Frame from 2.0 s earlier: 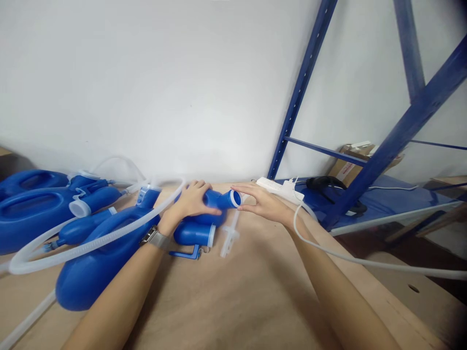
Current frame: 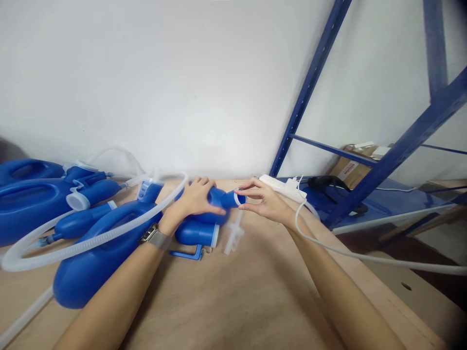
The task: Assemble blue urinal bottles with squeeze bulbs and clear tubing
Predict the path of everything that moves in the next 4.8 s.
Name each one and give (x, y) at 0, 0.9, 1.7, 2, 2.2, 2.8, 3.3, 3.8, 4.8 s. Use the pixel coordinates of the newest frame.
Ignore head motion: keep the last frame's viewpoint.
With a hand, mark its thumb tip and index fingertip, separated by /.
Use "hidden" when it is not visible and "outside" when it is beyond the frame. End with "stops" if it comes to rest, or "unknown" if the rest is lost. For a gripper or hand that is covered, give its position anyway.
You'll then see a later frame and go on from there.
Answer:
right hand: (239, 207)/(232, 193) (237, 207)/(233, 193) (234, 203)/(234, 194) (232, 196)/(232, 191) (232, 195)/(231, 188) (237, 204)/(232, 189) (241, 207)/(234, 188) (239, 204)/(233, 190) (241, 189)/(232, 182)

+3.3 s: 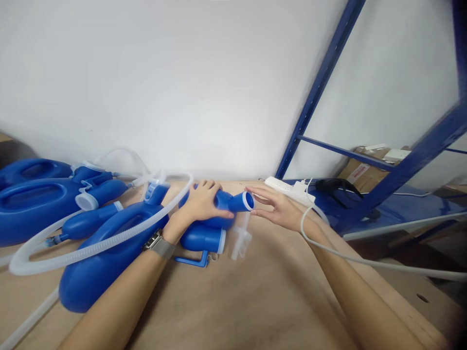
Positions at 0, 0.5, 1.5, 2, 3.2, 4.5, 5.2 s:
blue urinal bottle: (217, 206) (219, 205) (219, 206) (218, 207) (208, 201) (206, 209) (214, 218)
white plastic ring: (248, 200) (247, 200) (247, 200) (246, 198) (237, 193) (235, 192) (248, 202)
blue bulb with handle: (202, 239) (202, 239) (202, 239) (202, 239) (217, 231) (214, 256) (214, 256)
clear corrugated tube with cap: (245, 221) (245, 221) (245, 221) (245, 221) (245, 221) (264, 195) (266, 191)
left hand: (233, 217)/(221, 194) (234, 214)/(222, 193) (234, 214)/(221, 193) (234, 213)/(220, 192) (225, 204)/(212, 189) (221, 204)/(210, 188) (232, 215)/(219, 194)
right hand: (250, 211)/(241, 191) (247, 208)/(241, 193) (249, 192)/(239, 184) (248, 191)/(239, 189) (232, 242)/(225, 215) (255, 200)/(251, 188) (251, 193)/(257, 177)

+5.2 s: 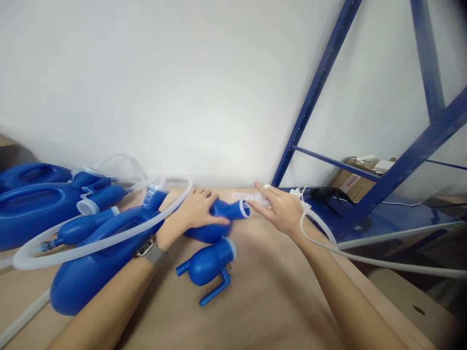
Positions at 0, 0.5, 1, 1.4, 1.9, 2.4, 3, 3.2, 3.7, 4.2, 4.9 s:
blue urinal bottle: (210, 226) (214, 228) (213, 228) (214, 229) (214, 229) (212, 231) (213, 231) (213, 231) (213, 231) (215, 231) (213, 235)
clear corrugated tube with cap: (261, 199) (252, 208) (261, 210) (261, 212) (261, 212) (259, 209) (260, 209) (259, 209) (258, 208) (255, 208) (260, 218)
left hand: (228, 222)/(216, 202) (232, 222)/(219, 204) (232, 222)/(219, 203) (233, 223)/(219, 204) (232, 223)/(220, 203) (232, 223)/(220, 205) (233, 223)/(220, 205) (233, 222)/(220, 204) (234, 221)/(219, 203) (240, 218)/(217, 201) (247, 214)/(226, 206)
right hand: (247, 200)/(253, 185) (237, 216)/(240, 192) (250, 218)/(245, 201) (253, 221)/(243, 201) (249, 223)/(242, 198) (248, 219)/(242, 197) (246, 217)/(241, 196) (246, 216)/(241, 196) (243, 210)/(244, 196) (245, 200)/(243, 202) (247, 206)/(243, 215)

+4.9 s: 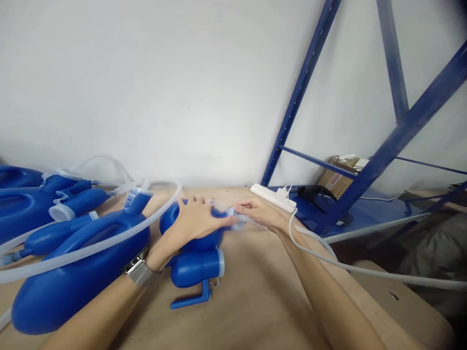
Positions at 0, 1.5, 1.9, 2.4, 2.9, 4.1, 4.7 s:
clear corrugated tube with cap: (244, 218) (245, 219) (246, 218) (246, 209) (245, 208) (284, 223) (284, 223)
left hand: (233, 214)/(213, 206) (222, 223)/(204, 212) (222, 222)/(204, 210) (229, 217)/(206, 211) (228, 217)/(208, 205) (225, 212)/(224, 212) (225, 209)/(224, 212)
right hand: (231, 206)/(229, 215) (234, 232)/(226, 204) (233, 231)/(227, 204) (239, 217)/(234, 198) (235, 213)/(234, 198) (232, 207)/(231, 206) (231, 207)/(231, 209)

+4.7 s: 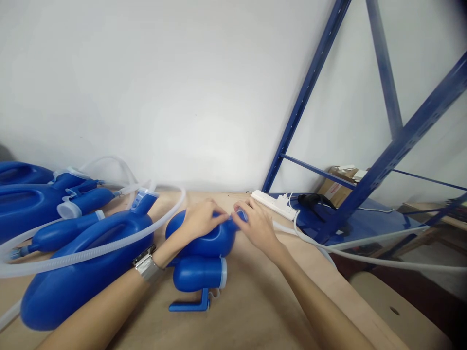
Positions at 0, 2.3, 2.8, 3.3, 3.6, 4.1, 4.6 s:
blue urinal bottle: (204, 239) (202, 217) (202, 217) (198, 213) stops
clear corrugated tube with cap: (286, 228) hidden hidden (374, 220) (372, 233) (378, 226) (391, 236)
left hand: (228, 213)/(227, 217) (219, 196)/(214, 199) (217, 199)/(218, 189) (257, 278)/(268, 251) unknown

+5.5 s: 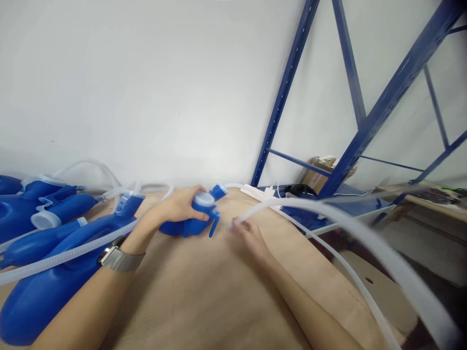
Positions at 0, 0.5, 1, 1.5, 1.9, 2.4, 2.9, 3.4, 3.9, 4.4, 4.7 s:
blue bulb with handle: (201, 212) (214, 203) (219, 210) (221, 210) (229, 211) (230, 216) (226, 213) (218, 211) (220, 215) (220, 215) (214, 212)
clear corrugated tube with cap: (361, 230) (383, 215) (357, 254) (343, 267) (352, 267) (363, 254) (356, 250) (361, 265) (339, 277) (335, 276) (328, 282)
left hand: (209, 216)/(207, 194) (209, 201)/(205, 190) (211, 218)/(215, 198) (204, 210)/(220, 195) (217, 205)/(228, 199) (218, 225)/(225, 209) (225, 207)/(221, 218) (206, 222)/(215, 198) (202, 219)/(219, 200) (206, 222)/(221, 201) (197, 217)/(213, 198)
right hand: (233, 220)/(234, 220) (244, 213)/(242, 216) (245, 215)/(244, 213) (254, 211)/(253, 210) (259, 210)/(257, 209) (256, 212)/(257, 211) (256, 212)/(256, 212) (263, 209)/(257, 208) (245, 214)/(246, 214) (254, 212)/(255, 205) (246, 215)/(247, 214)

